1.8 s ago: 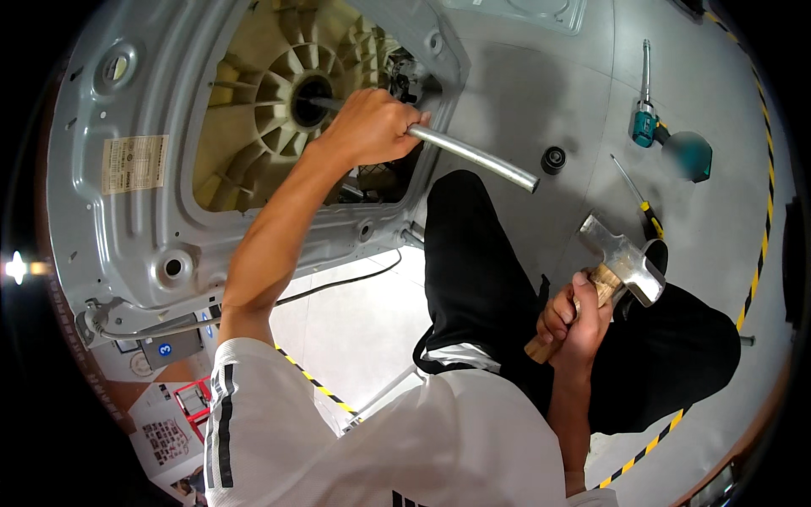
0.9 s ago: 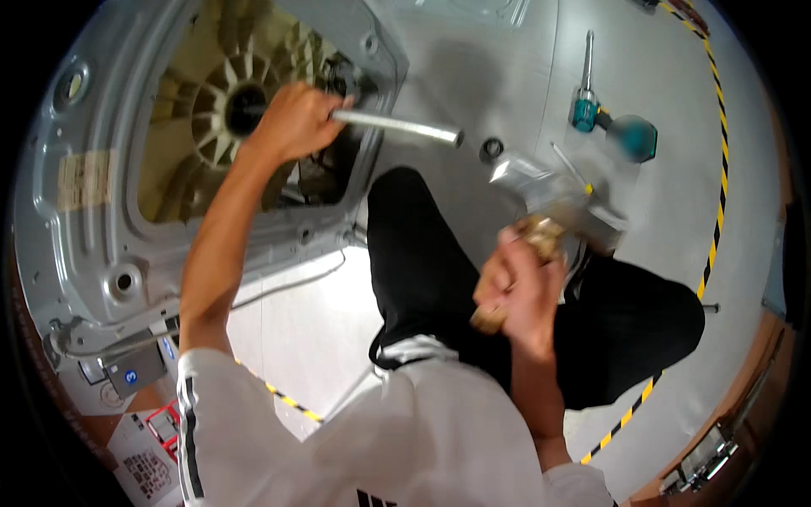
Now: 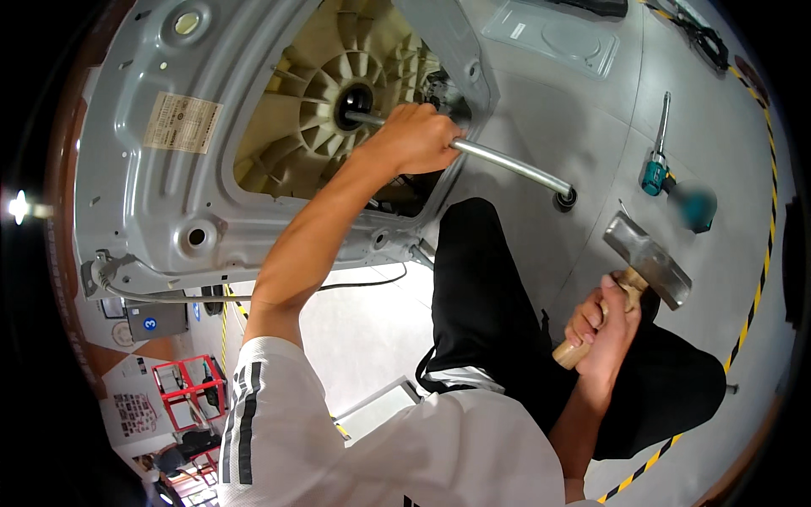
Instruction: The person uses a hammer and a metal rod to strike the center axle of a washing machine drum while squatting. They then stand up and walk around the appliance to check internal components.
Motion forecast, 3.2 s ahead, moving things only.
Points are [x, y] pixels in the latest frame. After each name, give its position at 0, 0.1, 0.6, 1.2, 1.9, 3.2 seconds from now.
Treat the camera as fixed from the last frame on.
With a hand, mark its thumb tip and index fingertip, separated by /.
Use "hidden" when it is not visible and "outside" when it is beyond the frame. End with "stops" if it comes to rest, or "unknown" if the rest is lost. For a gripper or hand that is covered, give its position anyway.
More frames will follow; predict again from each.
hammer with wooden handle: [629, 285] [644, 286] [706, 316] [603, 257] [642, 292] [620, 287]
right hand: [610, 276]/[606, 292] [626, 275]/[623, 281] [699, 301]/[682, 305] [573, 254]/[573, 264] [623, 284]/[622, 286] [599, 279]/[597, 294]

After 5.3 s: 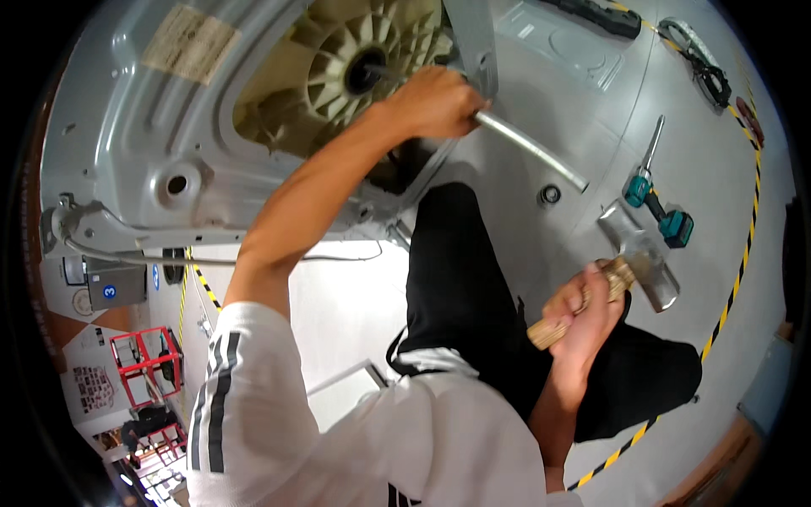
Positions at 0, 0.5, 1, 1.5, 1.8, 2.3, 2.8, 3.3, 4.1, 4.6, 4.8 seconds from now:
long silver metal rod: [482, 117] [472, 123] [476, 133] [466, 128] [477, 127] [484, 145] [523, 142] [549, 227] outside [353, 502] [325, 483]
hammer with wooden handle: [616, 278] [705, 373] [616, 304] [644, 314] [684, 342] [585, 320] [569, 309] [588, 359] [694, 389] [750, 393] [740, 421]
left hand: [478, 112]/[477, 108] [462, 121]/[463, 120] [457, 135]/[471, 128] [463, 127]/[461, 124] [465, 124]/[471, 119] [483, 142]/[477, 138] [535, 152]/[521, 145] [558, 230]/[534, 234] outside outside [335, 498]/outside
right hand: [599, 270]/[597, 274] [707, 357]/[696, 363] [594, 292]/[592, 302] [636, 305]/[631, 307] [676, 313]/[653, 335] [568, 311]/[565, 326] [552, 308]/[555, 319] [573, 365]/[575, 371] [683, 388]/[688, 400] [733, 395]/[743, 405] [720, 435]/[728, 443]

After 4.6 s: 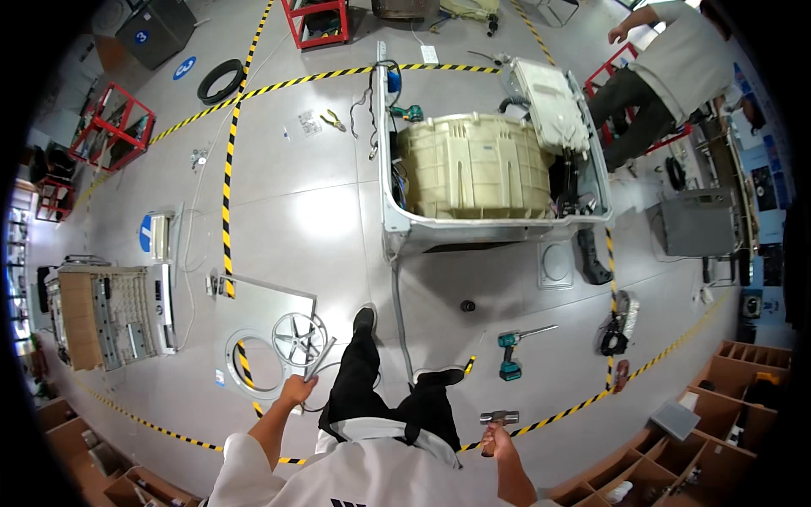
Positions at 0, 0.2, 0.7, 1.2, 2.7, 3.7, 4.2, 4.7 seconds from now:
long silver metal rod: [310, 371] [290, 354] [277, 344] [267, 306] [257, 164] [287, 117] [310, 99] [301, 104]
hammer with wooden handle: [495, 427] [488, 427] [482, 370] [474, 368] [340, 335] [278, 272] [243, 275] [248, 267]
left hand: [317, 376]/[305, 387] [296, 365]/[289, 379] [291, 341]/[286, 360] [278, 296]/[270, 314] [277, 162]/[258, 174] [297, 122]/[282, 120] [319, 106]/[305, 103] [308, 112]/[295, 108]
right hand: [488, 422]/[491, 429] [478, 426]/[481, 432] [472, 374]/[472, 379] [462, 366]/[462, 376] [323, 335]/[320, 343] [259, 258]/[257, 261] [260, 260]/[252, 268] [256, 246]/[247, 255]

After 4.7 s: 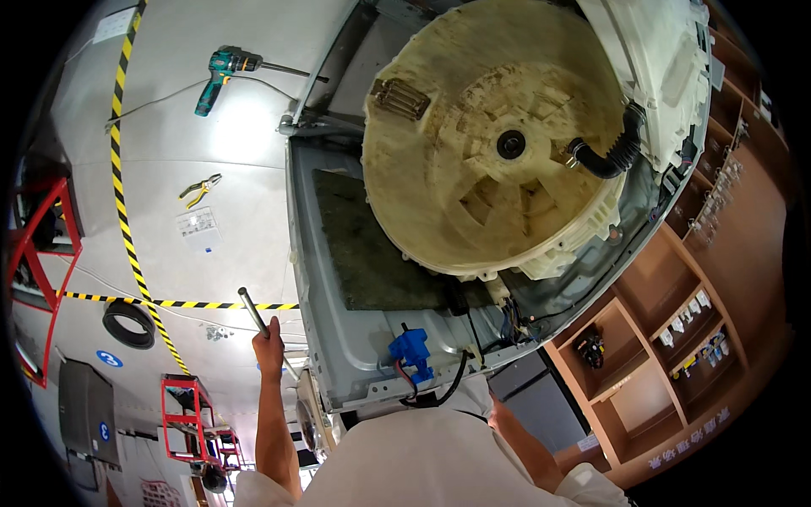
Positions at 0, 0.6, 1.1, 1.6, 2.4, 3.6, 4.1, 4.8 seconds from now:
long silver metal rod: [265, 332] [262, 333] [264, 335] [264, 337] [265, 338] [330, 387] [449, 361] [555, 312]
hammer with wooden handle: [494, 403] [491, 401] hidden hidden hidden [442, 355] [462, 354] [522, 309]
left hand: [273, 318]/[276, 343] [269, 315]/[272, 338] [271, 317]/[274, 339] [272, 321]/[274, 342] [270, 324]/[275, 344] [339, 373]/[336, 393] [459, 366]/[437, 368] [558, 318]/[548, 322]
right hand: [475, 394]/[469, 392] [469, 400]/[462, 398] [462, 399]/[455, 398] [457, 399]/[449, 398] [454, 402]/[445, 402] [438, 352]/[428, 352] [457, 350]/[454, 351] [522, 304]/[520, 311]

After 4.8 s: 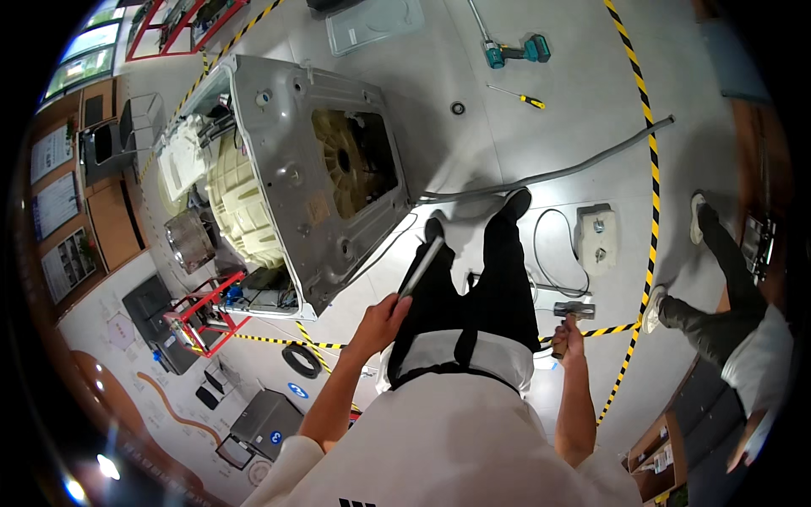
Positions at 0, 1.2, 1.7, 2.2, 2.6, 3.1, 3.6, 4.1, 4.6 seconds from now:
long silver metal rod: [405, 292] [421, 152] [402, 159] [400, 153] [400, 169] stops
hammer with wooden handle: [569, 321] [539, 243] [539, 238] [529, 228] [525, 215] [509, 198] [513, 203] [508, 182] [501, 151]
left hand: [408, 300]/[402, 309] [444, 153]/[424, 160] [417, 162]/[398, 164] [416, 155]/[397, 160] [409, 171]/[396, 173] [409, 166]/[396, 170] [406, 165]/[397, 168] [401, 170]/[395, 170] [399, 168]/[392, 168]
right hand: [568, 313]/[566, 325] [541, 239]/[532, 250] [539, 235]/[530, 244] [531, 226]/[521, 235] [527, 212]/[518, 223] [514, 193]/[502, 206] [516, 199]/[506, 209] [509, 177]/[501, 193] [484, 155]/[488, 161]

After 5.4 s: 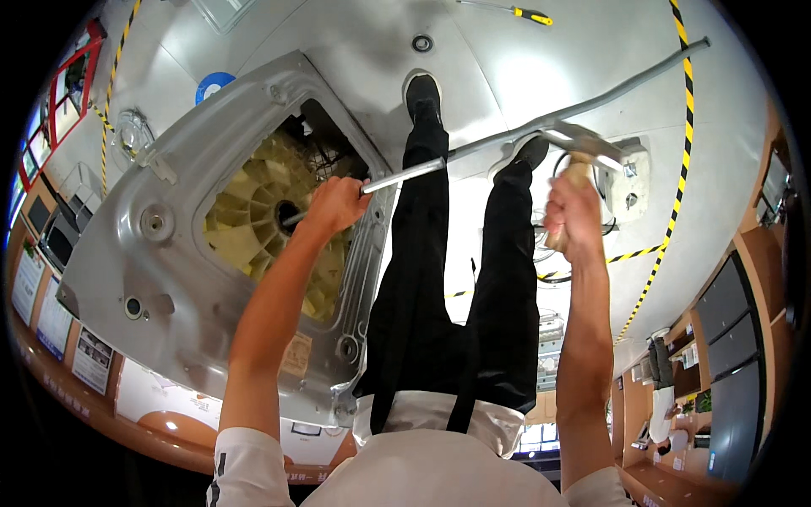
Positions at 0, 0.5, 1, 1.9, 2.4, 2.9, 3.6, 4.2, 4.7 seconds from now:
long silver metal rod: [365, 189] [365, 194] [365, 190] [367, 190] [364, 191] [371, 197] [365, 182] [363, 187] [365, 170]
hammer with wooden handle: [577, 170] [533, 200] [534, 212] [546, 188] [511, 193] [528, 215] [488, 191] [493, 190] [548, 209]
left hand: [368, 191]/[356, 200] [372, 194]/[361, 196] [374, 191]/[360, 197] [374, 187]/[359, 195] [371, 190]/[359, 195] [379, 195]/[367, 199] [372, 184]/[362, 188] [371, 182]/[358, 190] [376, 170]/[367, 180]
right hand: [550, 180]/[557, 184] [511, 219]/[523, 219] [517, 226]/[527, 225] [526, 207]/[533, 208] [489, 214]/[498, 212] [511, 231]/[521, 228] [473, 215]/[481, 217] [479, 214]/[487, 211] [529, 224]/[538, 222]

